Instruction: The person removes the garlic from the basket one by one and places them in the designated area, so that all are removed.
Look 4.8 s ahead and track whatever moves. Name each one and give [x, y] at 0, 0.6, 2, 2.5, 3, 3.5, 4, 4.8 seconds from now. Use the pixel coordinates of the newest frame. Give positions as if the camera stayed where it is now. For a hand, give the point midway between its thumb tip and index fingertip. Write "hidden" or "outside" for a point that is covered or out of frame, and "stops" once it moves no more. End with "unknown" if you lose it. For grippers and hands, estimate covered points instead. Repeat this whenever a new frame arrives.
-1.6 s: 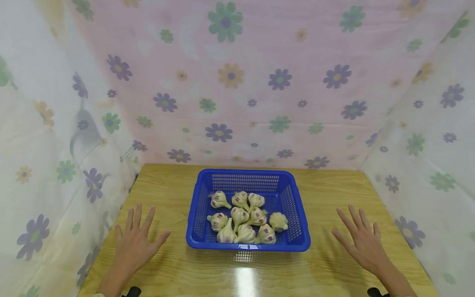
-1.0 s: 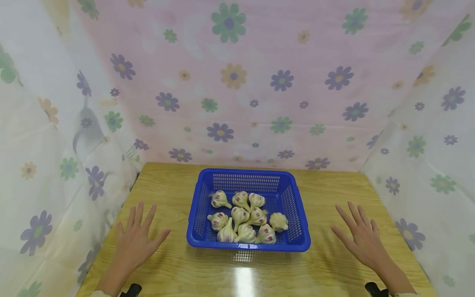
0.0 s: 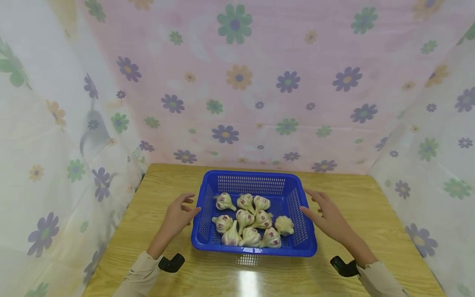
white garlic bulb with purple marks: [261, 203] [261, 203] [259, 203] [264, 196] [274, 189] [284, 186] [297, 185] [315, 186]
right hand: [307, 199] [286, 192] [263, 200] [268, 193] [279, 185] [288, 181] [303, 179] [323, 181]

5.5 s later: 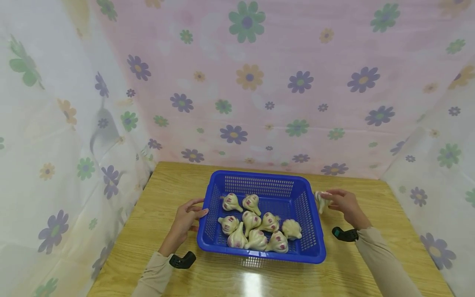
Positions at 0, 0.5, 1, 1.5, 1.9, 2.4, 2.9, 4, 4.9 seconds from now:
right hand: [329, 194] [328, 198] [329, 197] [330, 197] [329, 196] [328, 197] [327, 195] [313, 186] [288, 189]

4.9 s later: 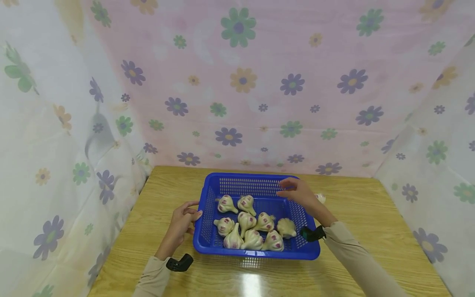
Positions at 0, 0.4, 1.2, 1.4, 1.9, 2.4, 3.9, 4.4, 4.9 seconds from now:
white garlic bulb with purple marks: [246, 204] [246, 204] [246, 204] [246, 204] [246, 203] [249, 201] [267, 194] [272, 193] [281, 190]
right hand: [283, 189] [272, 192] [251, 199] [249, 200] [247, 202] [250, 199] [268, 190] [274, 189] [285, 186]

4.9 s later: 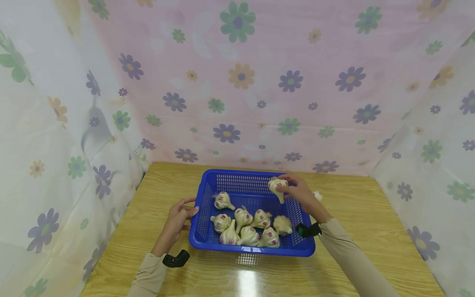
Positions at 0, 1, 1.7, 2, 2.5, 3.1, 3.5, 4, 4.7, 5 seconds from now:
white garlic bulb with purple marks: [278, 186] [293, 186] [303, 187] [309, 188] [315, 192] [321, 195] [325, 195] [328, 195] stops
right hand: [282, 183] [298, 181] [310, 181] [316, 182] [322, 186] [329, 189] [333, 189] [336, 189] [335, 193] [335, 194]

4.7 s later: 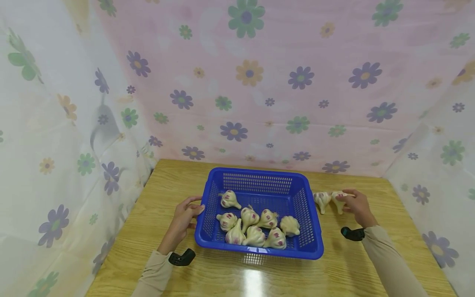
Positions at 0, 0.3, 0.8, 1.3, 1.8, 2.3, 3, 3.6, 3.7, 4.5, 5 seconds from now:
right hand: [345, 194] [345, 195] [348, 195] [350, 197] [351, 197] [354, 195] [351, 190] [335, 185] [332, 185] [309, 189] [297, 192]

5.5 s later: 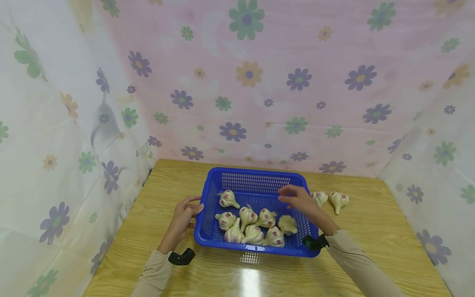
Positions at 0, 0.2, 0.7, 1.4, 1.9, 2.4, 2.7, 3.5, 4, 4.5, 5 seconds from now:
white garlic bulb with purple marks: [266, 218] [266, 218] [266, 218] [261, 216] [261, 216] [260, 217] [260, 218] [261, 216] [263, 215] [270, 212] [279, 210]
right hand: [284, 195] [277, 200] [268, 211] [262, 215] [262, 215] [261, 216] [261, 216] [262, 215] [265, 212] [270, 210] [280, 207]

